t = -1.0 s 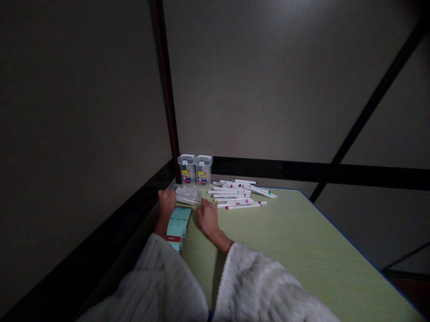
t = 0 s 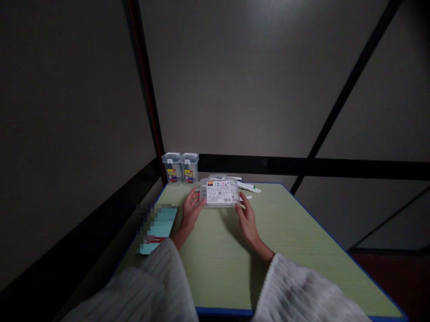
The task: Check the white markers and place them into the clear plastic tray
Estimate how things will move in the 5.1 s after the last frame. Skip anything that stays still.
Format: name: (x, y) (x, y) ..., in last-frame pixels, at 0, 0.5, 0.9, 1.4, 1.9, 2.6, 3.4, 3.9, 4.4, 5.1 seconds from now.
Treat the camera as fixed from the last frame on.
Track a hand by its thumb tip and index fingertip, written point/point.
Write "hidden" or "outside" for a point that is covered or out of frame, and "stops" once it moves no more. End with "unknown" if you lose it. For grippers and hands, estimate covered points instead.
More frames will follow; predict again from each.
clear plastic hinged marker case: (220, 192) (232, 206) (231, 213) (228, 221) (227, 221) (228, 222) (229, 222) (229, 222) (228, 221) (232, 216)
left hand: (206, 199)/(197, 188) (220, 218)/(210, 195) (221, 226)/(215, 200) (216, 214)/(214, 210) (215, 212)/(214, 210) (215, 213)/(215, 211) (215, 212)/(216, 212) (215, 210)/(215, 212) (214, 205)/(214, 214) (210, 205)/(213, 212)
right hand: (237, 204)/(239, 192) (245, 201)/(248, 189) (247, 203)/(245, 198) (246, 208)/(240, 210) (244, 207)/(240, 212) (246, 207)/(241, 213) (246, 207)/(241, 212) (246, 207)/(240, 213) (245, 209)/(239, 212) (248, 215)/(242, 211)

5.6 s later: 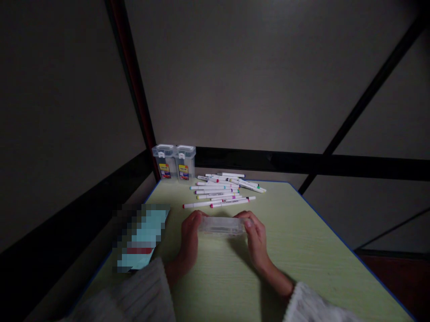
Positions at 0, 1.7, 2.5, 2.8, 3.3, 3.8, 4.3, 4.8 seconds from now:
clear plastic hinged marker case: (222, 227) (224, 223) (227, 210) (215, 201) (227, 211) (230, 225) stops
right hand: (245, 219)/(237, 225) (235, 218)/(235, 212) (243, 209)/(243, 207) (230, 219)/(237, 206) (240, 218)/(230, 203) (232, 230)/(225, 208) (234, 230)/(232, 199) (233, 227)/(231, 199)

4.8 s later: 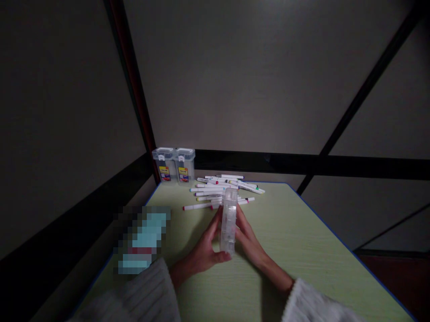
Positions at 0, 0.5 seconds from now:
left hand: (230, 261)/(225, 209) (225, 249)/(226, 211)

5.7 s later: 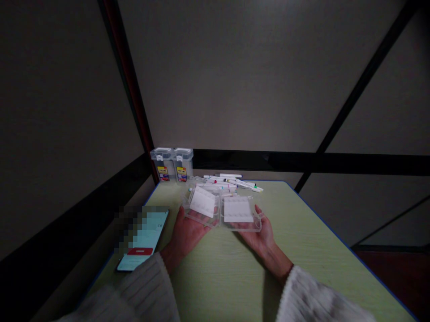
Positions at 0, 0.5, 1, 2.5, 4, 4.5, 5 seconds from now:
clear plastic hinged marker case: (221, 208) (221, 211) (220, 210) (222, 235) (223, 235) (223, 236) (223, 241)
right hand: (253, 205)/(240, 197) (259, 201)/(245, 196) (257, 201)/(243, 195) (261, 229)/(248, 210) (256, 227)/(251, 216) (256, 228)/(253, 220) (257, 231)/(252, 221)

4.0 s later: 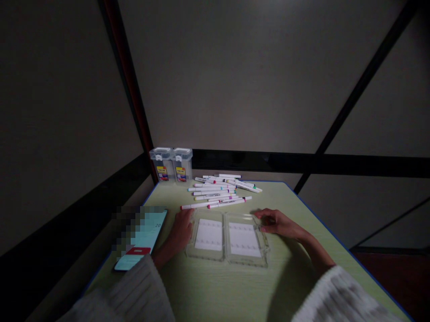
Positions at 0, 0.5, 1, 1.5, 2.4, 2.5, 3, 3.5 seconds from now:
white marker with pink ends: (227, 204) (227, 204) (227, 204) (227, 204) (225, 207) (225, 206) (223, 207) (222, 194)
left hand: (188, 225)/(196, 212) (189, 223)/(196, 216) (191, 221)/(194, 223) (191, 219)/(193, 210) (206, 217)/(207, 212) (206, 217)/(207, 212) (205, 217)/(206, 211) (203, 211)/(201, 195)
right hand: (260, 230)/(253, 219) (259, 231)/(255, 223) (260, 234)/(255, 223) (258, 230)/(255, 223) (248, 204)/(240, 202) (248, 204)/(240, 203) (247, 203)/(240, 201) (249, 200)/(243, 192)

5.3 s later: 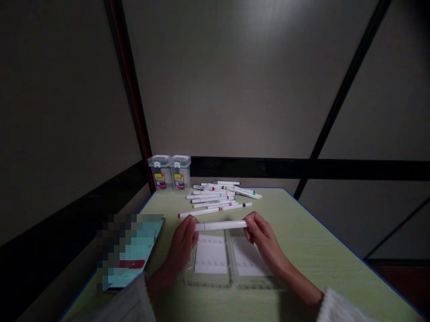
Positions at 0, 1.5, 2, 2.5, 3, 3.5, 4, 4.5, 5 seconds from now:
white marker with pink ends: (221, 225) (224, 235) (227, 238) (227, 239) (222, 237) (222, 237) (226, 238) (228, 237) (229, 236)
left hand: (197, 219)/(197, 225) (204, 222)/(210, 237) (205, 233)/(215, 241) (205, 236)/(218, 245) (203, 225)/(205, 240) (203, 222)/(203, 237) (205, 229)/(210, 243) (207, 233)/(217, 241) (211, 237)/(216, 240)
right hand: (246, 218)/(248, 231) (243, 221)/(246, 238) (244, 219)/(245, 237) (242, 220)/(245, 239) (240, 221)/(245, 243) (241, 222)/(245, 242) (242, 220)/(244, 239) (243, 221)/(243, 235) (243, 220)/(245, 233)

